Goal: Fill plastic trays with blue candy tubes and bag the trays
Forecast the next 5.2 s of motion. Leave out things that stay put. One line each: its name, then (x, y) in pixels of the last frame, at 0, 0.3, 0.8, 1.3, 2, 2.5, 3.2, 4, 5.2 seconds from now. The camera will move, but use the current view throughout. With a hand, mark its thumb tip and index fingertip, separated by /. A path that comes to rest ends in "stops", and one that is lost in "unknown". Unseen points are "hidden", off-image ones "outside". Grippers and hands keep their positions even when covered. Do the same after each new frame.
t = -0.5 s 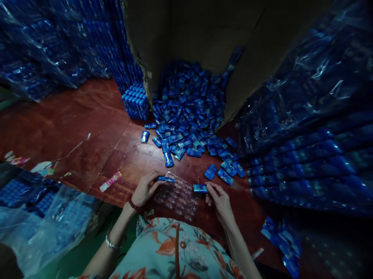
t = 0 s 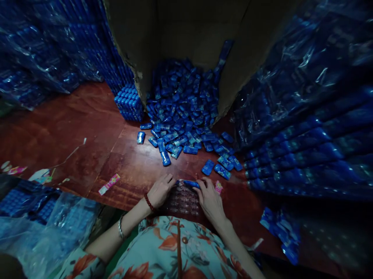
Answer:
blue candy tube: (177, 182) (175, 181) (172, 178) (169, 176) stops
blue candy tube: (191, 184) (191, 183) (184, 183) (179, 176) stops
blue candy tube: (166, 158) (166, 158) (166, 158) (166, 159) (172, 189) (174, 186) (168, 183) stops
blue candy tube: (207, 167) (207, 167) (207, 167) (204, 167) (190, 188) (183, 187) (179, 184) stops
blue candy tube: hidden hidden hidden hidden hidden hidden (157, 147) (169, 183) (169, 186)
blue candy tube: hidden hidden hidden hidden hidden hidden (168, 150) (189, 190) (179, 186)
left hand: (172, 184)/(175, 184) (179, 186)/(181, 185) (176, 182)/(181, 173) (167, 164)/(169, 157) (164, 192)/(173, 185) (170, 190)/(175, 187) (163, 143)/(160, 138) (164, 184)/(172, 181) (184, 156)/(181, 140)
right hand: (196, 187)/(195, 181) (193, 187)/(188, 184) (186, 185)/(183, 180) (210, 172)/(201, 164) (196, 191)/(188, 184) (190, 190)/(182, 186) (172, 149)/(169, 144) (192, 193)/(191, 187) (192, 153)/(189, 145)

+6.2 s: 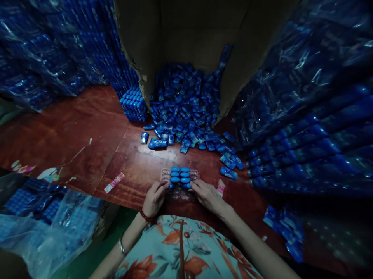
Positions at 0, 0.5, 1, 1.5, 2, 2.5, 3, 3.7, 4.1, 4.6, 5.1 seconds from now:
blue candy tube: (170, 185) (176, 191) (175, 185) (176, 175) stops
blue candy tube: (187, 185) (187, 188) (181, 187) (186, 176) stops
blue candy tube: hidden hidden hidden (161, 143) (149, 180) (169, 199) (171, 194) (173, 186) (174, 182) stops
blue candy tube: hidden hidden hidden hidden (183, 150) (186, 155) (199, 158) (188, 188) (187, 186) (185, 182) (185, 182)
blue candy tube: hidden hidden hidden hidden (156, 145) (156, 145) (156, 145) (156, 145) (156, 145) (155, 144) (153, 172)
blue candy tube: (228, 173) (228, 173) (228, 173) (228, 173) (228, 173) (228, 173) (228, 173) (228, 173) (228, 173) (227, 172) (213, 188)
left hand: (166, 189)/(172, 184) (170, 194)/(178, 189) (173, 193)/(179, 187) (163, 142)/(158, 138) (149, 180)/(146, 178) (166, 200)/(169, 195) (168, 197)/(177, 192) (173, 192)/(180, 186) (172, 187)/(180, 180) (159, 146)/(151, 137) (148, 174)/(151, 170)
right hand: (193, 189)/(188, 188) (191, 194)/(187, 196) (186, 192)/(182, 187) (185, 147)/(185, 139) (204, 165)/(204, 163) (191, 157)/(191, 151) (203, 159)/(200, 155) (192, 194)/(184, 189) (186, 189)/(180, 184) (230, 175)/(226, 166) (213, 188)/(212, 179)

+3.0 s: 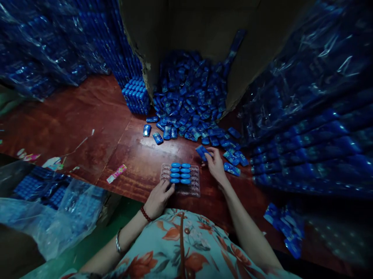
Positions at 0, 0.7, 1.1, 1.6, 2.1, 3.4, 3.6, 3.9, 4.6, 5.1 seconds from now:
blue candy tube: (172, 187) (174, 180) (176, 176) stops
blue candy tube: (202, 153) (189, 182) (188, 179) (187, 175) stops
blue candy tube: (158, 138) (158, 138) (158, 138) (157, 137) (154, 165) (170, 185) (167, 191) (167, 191) (175, 179) (175, 179)
blue candy tube: (232, 169) (232, 169) (232, 169) (230, 168) (215, 182) (203, 194) (201, 195) (193, 182) (189, 180) (185, 179)
left hand: (169, 190)/(178, 185) (174, 185)/(182, 180) (173, 181)/(182, 174) (161, 139)/(153, 129) (150, 167)/(152, 163) (161, 195)/(168, 186) (164, 193)/(166, 186) (161, 193)/(164, 186) (174, 184)/(179, 182) (148, 138)/(146, 133)
right hand: (206, 154)/(203, 149) (193, 188)/(185, 183) (187, 182)/(181, 177) (233, 171)/(229, 162) (215, 183)/(214, 174) (206, 189)/(207, 194) (205, 195)/(205, 194) (196, 187)/(194, 180) (189, 184)/(179, 177) (195, 145)/(189, 141)

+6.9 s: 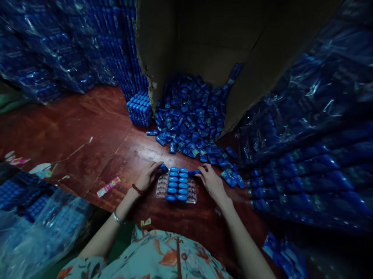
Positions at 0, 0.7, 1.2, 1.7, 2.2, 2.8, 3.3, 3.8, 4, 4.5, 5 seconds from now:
blue candy tube: hidden hidden (173, 146) (146, 169) (160, 175) (165, 175) hidden hidden hidden (165, 174) (165, 174)
blue candy tube: hidden hidden (187, 151) (204, 184) (192, 184) (194, 183) hidden hidden hidden (198, 180) (198, 180)
blue candy tube: hidden hidden hidden hidden hidden hidden hidden hidden hidden (154, 139) (148, 164)
blue candy tube: hidden hidden hidden hidden hidden (194, 162) (194, 162) (194, 162) (194, 162) (192, 160) (207, 184)
left hand: (160, 170)/(164, 163) (163, 174)/(169, 169) (175, 150)/(175, 143) (145, 171)/(145, 170) (159, 176)/(159, 174) (159, 175)/(165, 174) (159, 176)/(164, 175) unknown
right hand: (197, 174)/(196, 169) (194, 176)/(190, 171) (189, 156)/(185, 151) (206, 185)/(207, 180) (199, 185)/(191, 181) (187, 177)/(183, 169) (160, 183)/(160, 169) (176, 175)/(167, 167) (163, 183)/(161, 168) (198, 160)/(194, 154) (209, 186)/(210, 184)

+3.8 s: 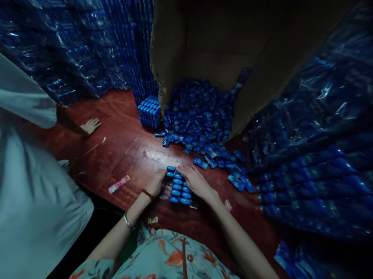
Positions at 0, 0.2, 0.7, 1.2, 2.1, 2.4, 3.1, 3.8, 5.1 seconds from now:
blue candy tube: hidden hidden (163, 140) (158, 163) (171, 177) (173, 179) (175, 176) stops
blue candy tube: (200, 164) (200, 164) (199, 161) (215, 185) (201, 185) (200, 187) (206, 181) stops
blue candy tube: hidden hidden hidden hidden (174, 150) (174, 150) (174, 151) (163, 185) (171, 181)
blue candy tube: hidden hidden hidden hidden hidden hidden (209, 162) (207, 193) (200, 190)
right hand: (183, 175)/(174, 167) (170, 182)/(169, 168) (205, 161)/(201, 156) (216, 188)/(217, 187) (207, 189)/(199, 185) (207, 191)/(198, 189) (211, 166)/(213, 160) (213, 197)/(209, 191) (209, 195)/(197, 186)

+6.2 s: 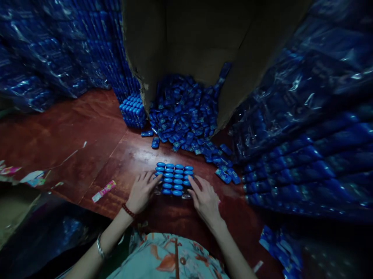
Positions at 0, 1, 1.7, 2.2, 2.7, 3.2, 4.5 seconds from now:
blue candy tube: (156, 143) (156, 141) (147, 188) (160, 180) stops
blue candy tube: hidden (197, 160) (206, 190) (190, 192) (188, 190) (187, 194) (187, 194)
blue candy tube: hidden hidden hidden hidden hidden (172, 147) (141, 183)
blue candy tube: hidden hidden hidden hidden hidden (196, 153) (192, 210)
left hand: (159, 181)/(164, 173) (159, 144)/(156, 138) (146, 189)/(147, 183) (155, 183)/(163, 180) (154, 187)/(163, 179) (177, 149)/(172, 147) (145, 188)/(142, 177)
right hand: (189, 188)/(186, 174) (202, 165)/(200, 160) (202, 189)/(202, 181) (197, 199)/(188, 191) (192, 196)/(188, 187) (193, 153)/(196, 147) (197, 210)/(199, 203)

